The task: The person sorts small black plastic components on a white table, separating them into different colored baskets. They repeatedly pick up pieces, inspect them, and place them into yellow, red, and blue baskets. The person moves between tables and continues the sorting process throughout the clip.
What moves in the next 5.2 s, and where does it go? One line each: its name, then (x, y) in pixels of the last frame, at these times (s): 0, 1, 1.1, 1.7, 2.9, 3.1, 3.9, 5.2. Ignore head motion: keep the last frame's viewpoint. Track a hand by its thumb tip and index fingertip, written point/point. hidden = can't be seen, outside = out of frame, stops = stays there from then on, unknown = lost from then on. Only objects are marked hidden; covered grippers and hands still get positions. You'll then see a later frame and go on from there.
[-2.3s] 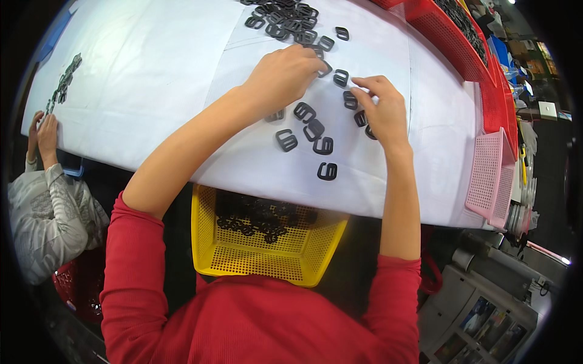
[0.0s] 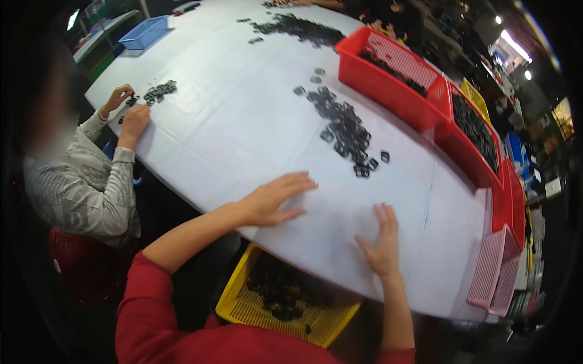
second bunch of black buckles: (353, 146) (353, 201) (354, 203) (353, 208) (358, 204) (353, 204) (340, 214) (368, 228)
left hand: (299, 213)/(313, 185) (334, 199)/(343, 194) (329, 200)/(339, 194) (316, 204)/(329, 194) (314, 203)/(319, 194) (315, 202)/(323, 188) (306, 187)/(320, 173) (381, 206)/(388, 201)
right hand: (357, 239)/(377, 209) (391, 215)/(395, 204) (392, 217)/(396, 207) (345, 210)/(350, 197) (343, 206)/(341, 197) (336, 184)/(331, 171) (361, 195)/(358, 181) (398, 239)/(406, 230)

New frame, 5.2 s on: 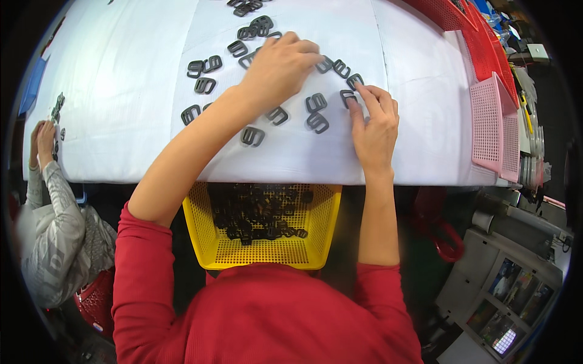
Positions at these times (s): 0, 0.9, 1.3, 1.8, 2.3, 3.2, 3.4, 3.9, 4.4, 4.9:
second bunch of black buckles: (291, 98) (288, 96) (248, 106) (242, 165) hidden hidden hidden hidden hidden hidden
black plastic buckle: hidden hidden hidden hidden hidden (238, 57) (234, 102) (222, 123) (205, 141) (205, 141)
black plastic buckle: hidden hidden hidden hidden hidden (260, 59) (252, 99) (250, 119) (275, 110) (275, 110)
left hand: (308, 68)/(317, 58) (298, 51)/(302, 45) (201, 66)/(206, 60) (227, 167)/(233, 150) (217, 86)/(222, 69) (237, 56)/(238, 55) (233, 93)/(229, 91) (222, 112)/(212, 105) (189, 99)/(192, 91) (264, 134)/(268, 116)
right hand: (351, 103)/(357, 89) (348, 70)/(355, 52) (271, 108)/(272, 78) (247, 171)/(240, 142) (255, 72)/(256, 63) (269, 60)/(269, 54) (263, 101)/(263, 95) (257, 125)/(260, 120) (292, 71)/(282, 65) (285, 39)/(284, 31)

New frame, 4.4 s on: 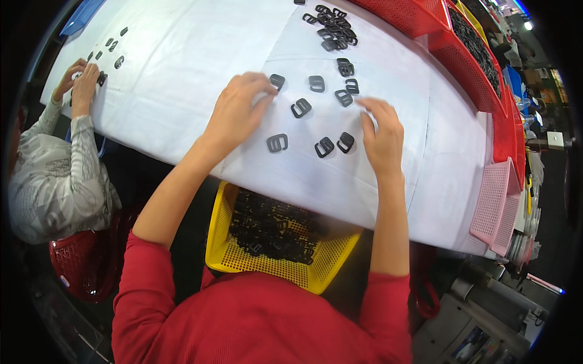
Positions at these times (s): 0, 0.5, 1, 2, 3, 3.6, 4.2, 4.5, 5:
yellow plastic basket: (278, 238) (278, 238) (278, 238) (277, 229) (473, 99) outside (483, 4) (425, 105) (410, 122)
small pile of black buckles: (334, 27) (334, 27) (334, 27) (334, 27) (334, 27) (335, 35) outside outside outside
handful of black buckles: (328, 91) (328, 91) (312, 103) hidden hidden hidden hidden hidden hidden
left hand: (267, 99)/(273, 93) (323, 159)/(333, 145) (298, 106)/(296, 74) (227, 228)/(231, 212) (208, 99)/(220, 91) (364, 89)/(381, 82) outside (295, 26)/(317, 15) outside
right hand: (364, 114)/(358, 105) (364, 83)/(364, 74) (333, 93)/(334, 72) (332, 249)/(343, 229) (525, 215)/(516, 185) unknown

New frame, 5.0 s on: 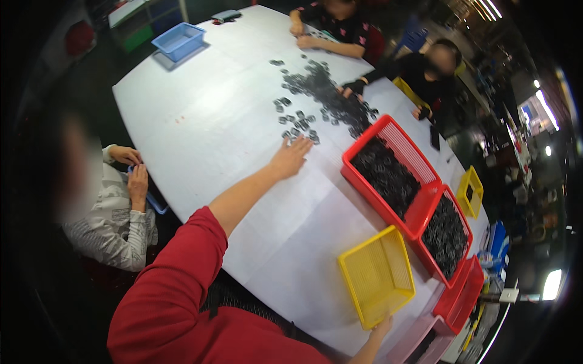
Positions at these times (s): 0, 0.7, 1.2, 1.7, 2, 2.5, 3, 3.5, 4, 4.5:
yellow plastic basket: (377, 276) (274, 299) (274, 299) (274, 299) (274, 299) (274, 299) (274, 299) hidden hidden hidden
left hand: (300, 163)/(308, 145) (131, 306)/(130, 300) (71, 259)/(71, 254) (85, 275)/(86, 276) (65, 218)/(67, 220) (76, 138)/(77, 140) (105, 83)/(106, 85) (146, 30)/(146, 31) (179, 16)/(178, 18) outside
right hand: (388, 311)/(391, 309) (104, 278)/(93, 276) (81, 237)/(73, 222) (79, 251)/(82, 235) (64, 207)/(64, 192) (82, 116)/(84, 105) (126, 71)/(129, 72) (166, 50)/(169, 51) (212, 12)/(213, 13) (248, 4)/(248, 5)

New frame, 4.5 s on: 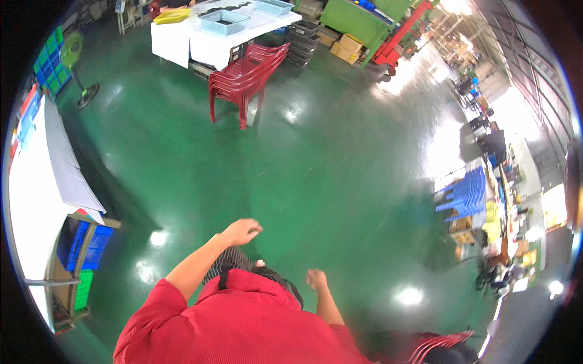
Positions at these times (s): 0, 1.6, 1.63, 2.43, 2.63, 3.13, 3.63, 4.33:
stack of red plastic chairs: (244, 82) (260, 70) (265, 67) (306, 52) (303, 43) (268, 18) stops
left hand: (250, 231)/(253, 227) (278, 77)/(265, 78) (283, 74)/(270, 76) (325, 60)/(319, 64) (320, 53)/(316, 58) (269, 32)/(267, 38) (258, 23)/(256, 25) (193, 25)/(188, 27)
right hand: (302, 275)/(303, 278) (331, 53)/(329, 54) (331, 52)/(329, 54) (300, 26)/(297, 28) (297, 24)/(295, 26) (287, 17)/(286, 21) (292, 17)/(293, 19) (263, 16)/(262, 17)

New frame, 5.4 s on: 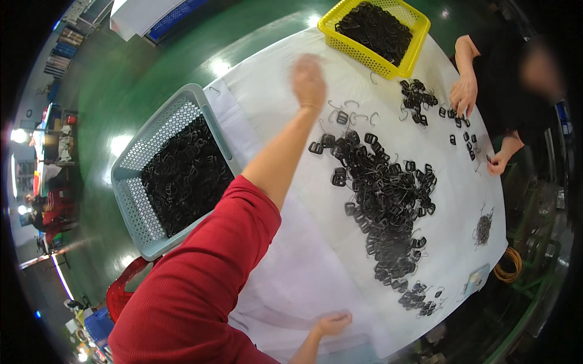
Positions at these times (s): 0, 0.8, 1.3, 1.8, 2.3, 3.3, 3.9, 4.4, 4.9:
empty light blue basket: (348, 351) (348, 351) (348, 351) (348, 351) (348, 351) (348, 351) outside stops
bunch of black buckles with wire hooks: (375, 196) (375, 196) (375, 196) (378, 228) (321, 282) (296, 282) (296, 307) stops
left hand: (319, 67)/(318, 61) (337, 82)/(335, 76) (356, 96)/(358, 95) (386, 218)/(397, 208) (329, 284)/(335, 271) (278, 252)/(285, 253) (307, 330)/(314, 336) (335, 308)/(343, 304) (345, 326)/(349, 316)
right hand: (342, 314)/(347, 312) (341, 313)/(345, 311) (338, 313)/(341, 310) (374, 269)/(392, 271) (329, 302)/(343, 294) (314, 299)/(322, 297) outside (349, 330)/(357, 326) (322, 337)/(327, 335)

